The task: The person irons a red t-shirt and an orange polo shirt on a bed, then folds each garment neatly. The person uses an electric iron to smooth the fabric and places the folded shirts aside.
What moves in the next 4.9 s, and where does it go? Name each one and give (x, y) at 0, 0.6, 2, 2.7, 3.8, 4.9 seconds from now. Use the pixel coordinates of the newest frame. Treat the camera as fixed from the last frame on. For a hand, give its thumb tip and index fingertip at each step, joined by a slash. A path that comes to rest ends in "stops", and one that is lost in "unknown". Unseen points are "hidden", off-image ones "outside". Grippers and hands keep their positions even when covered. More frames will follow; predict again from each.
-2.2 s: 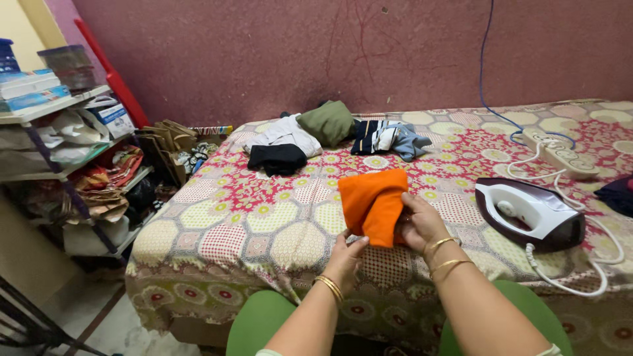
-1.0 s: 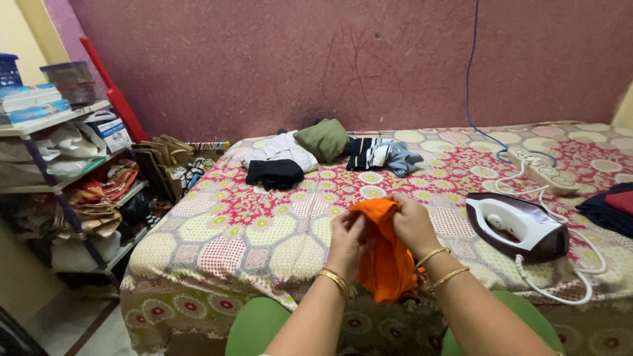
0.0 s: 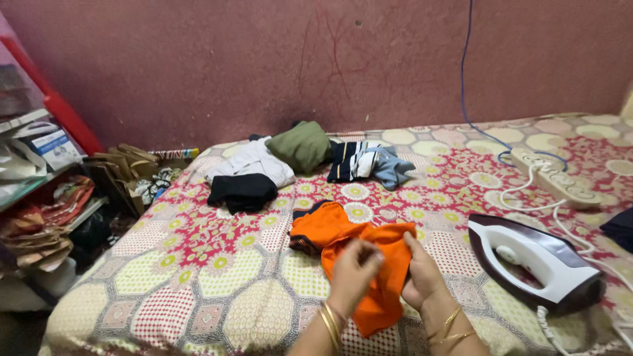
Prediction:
orange polo shirt: (351, 242) (344, 251) (362, 295) (387, 305) (394, 318) (382, 313)
left hand: (379, 257)/(375, 253) (380, 277)/(371, 276) (341, 272)/(343, 258) (354, 281)/(350, 263) (368, 284)/(367, 256) (366, 287)/(370, 271)
right hand: (406, 234)/(385, 232) (377, 262)/(376, 254) (383, 286)/(384, 262) (393, 256)/(395, 248) (409, 267)/(409, 250) (407, 286)/(385, 252)

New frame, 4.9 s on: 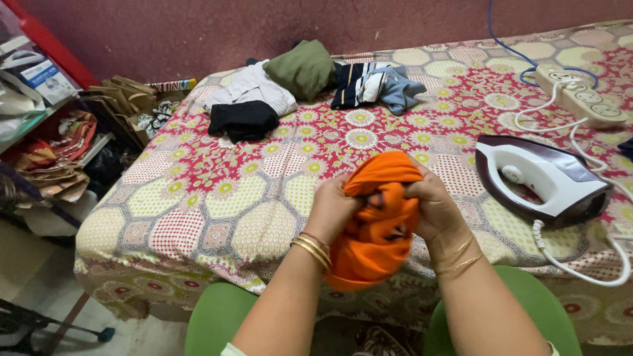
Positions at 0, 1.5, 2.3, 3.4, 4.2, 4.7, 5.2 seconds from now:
orange polo shirt: (378, 220) (369, 171) (392, 203) (391, 210) (393, 223) (378, 203) (339, 175)
left hand: (364, 198)/(369, 184) (259, 164)/(259, 157) (342, 177)/(345, 162) (366, 180)/(364, 169) (372, 184)/(378, 169) (342, 152)/(361, 140) (343, 156)/(355, 148)
right hand: (403, 194)/(383, 162) (507, 143)/(521, 139) (420, 170)/(414, 149) (399, 193)/(400, 171) (410, 182)/(388, 183) (398, 166)/(403, 154) (400, 174)/(398, 165)

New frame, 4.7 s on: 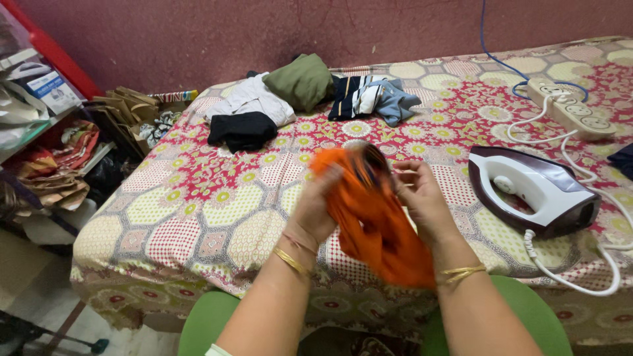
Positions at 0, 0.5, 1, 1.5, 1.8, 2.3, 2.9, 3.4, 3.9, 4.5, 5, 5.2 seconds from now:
orange polo shirt: (371, 216) (334, 188) (336, 196) (314, 191) (334, 189) (336, 194) (367, 205) (363, 208) (359, 200) (357, 134) (342, 122) (336, 118)
left hand: (336, 166)/(354, 154) (338, 169)/(349, 162) (343, 193)/(354, 187) (281, 167)/(295, 159) (365, 199)/(361, 182) (381, 212)/(372, 209) (330, 217)/(316, 200) (340, 209)/(328, 202) (281, 179)/(285, 184) (244, 61)/(243, 54) (236, 60)/(253, 59) (215, 44)/(226, 29)
right hand: (392, 179)/(396, 168) (393, 186)/(391, 178) (389, 194)/(385, 191) (468, 176)/(467, 172) (393, 189)/(391, 183) (387, 199)/(393, 191) (419, 182)/(420, 176) (386, 205)/(395, 195) (437, 161)/(436, 153) (449, 45)/(433, 39) (445, 23)/(426, 17) (450, 3)/outside

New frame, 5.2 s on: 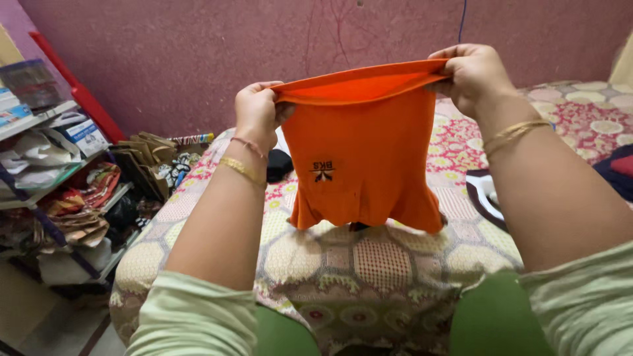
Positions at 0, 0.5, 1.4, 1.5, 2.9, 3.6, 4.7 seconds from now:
orange polo shirt: (363, 148) (358, 168) (367, 210) (366, 210) (359, 199) (354, 204) (363, 219)
left hand: (273, 96)/(282, 86) (257, 70)/(255, 54) (340, 238)/(337, 232) (350, 236)/(343, 224) (303, 227)/(303, 223) (306, 214)/(303, 212) (326, 251)/(316, 246)
right hand: (442, 69)/(432, 58) (470, 34)/(461, 27) (390, 239)/(397, 235) (382, 239)/(391, 229) (354, 227)/(355, 204) (363, 219)/(363, 215) (373, 221)/(369, 214)

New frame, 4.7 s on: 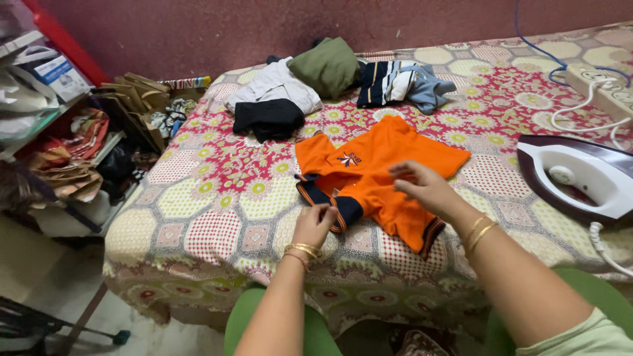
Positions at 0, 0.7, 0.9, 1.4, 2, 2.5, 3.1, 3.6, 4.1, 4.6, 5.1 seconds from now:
orange polo shirt: (381, 178) (375, 189) (368, 186) (357, 172) (427, 144) (396, 109) (398, 162) (403, 165) (399, 167) (399, 171) (381, 158)
white and maroon electric iron: (582, 178) (582, 178) (582, 178) (582, 178) (582, 178) (582, 178) (582, 178) (582, 178) (582, 178) (582, 181) (413, 195)
left hand: (336, 214)/(324, 207) (346, 217)/(356, 216) (333, 216)/(349, 211) (313, 167)/(326, 163) (311, 41)/(326, 45) (315, 124)/(315, 119) (335, 199)/(327, 180) (365, 176)/(359, 172) (362, 191)/(345, 172) (343, 203)/(313, 188) (323, 226)/(319, 237)
right hand: (397, 184)/(392, 174) (389, 229)/(385, 219) (430, 211)/(432, 199) (455, 165)/(454, 163) (544, 36)/(542, 29) (491, 129)/(485, 125) (485, 188)/(481, 181) (380, 188)/(386, 173) (449, 183)/(470, 166) (538, 189)/(547, 183) (405, 185)/(410, 171)

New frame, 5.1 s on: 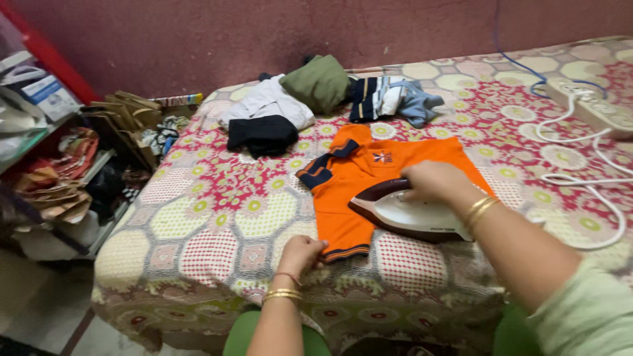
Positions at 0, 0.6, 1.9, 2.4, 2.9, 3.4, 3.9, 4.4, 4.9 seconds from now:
orange polo shirt: (381, 173) (403, 173) (410, 178) (391, 186) (391, 186) (391, 182) (387, 186) (383, 189) (371, 189)
white and maroon electric iron: (415, 210) (332, 191) (351, 205) (362, 277) (488, 194) (457, 150) (446, 144) (400, 132) (373, 125)
left hand: (326, 242)/(322, 254) (321, 246)/(317, 253) (340, 257)/(342, 257) (252, 225)/(263, 225) (359, 223)/(336, 201) (375, 161)/(360, 140) (345, 168)/(346, 158) (324, 153)/(320, 147) (301, 157)/(297, 154)
right hand: (406, 200)/(410, 185) (341, 186)/(344, 174) (353, 199)/(355, 188) (356, 241)/(358, 231) (499, 170)/(500, 173) (453, 168)/(455, 160) (446, 164)/(456, 156) (406, 160)/(410, 152) (395, 152)/(399, 144)

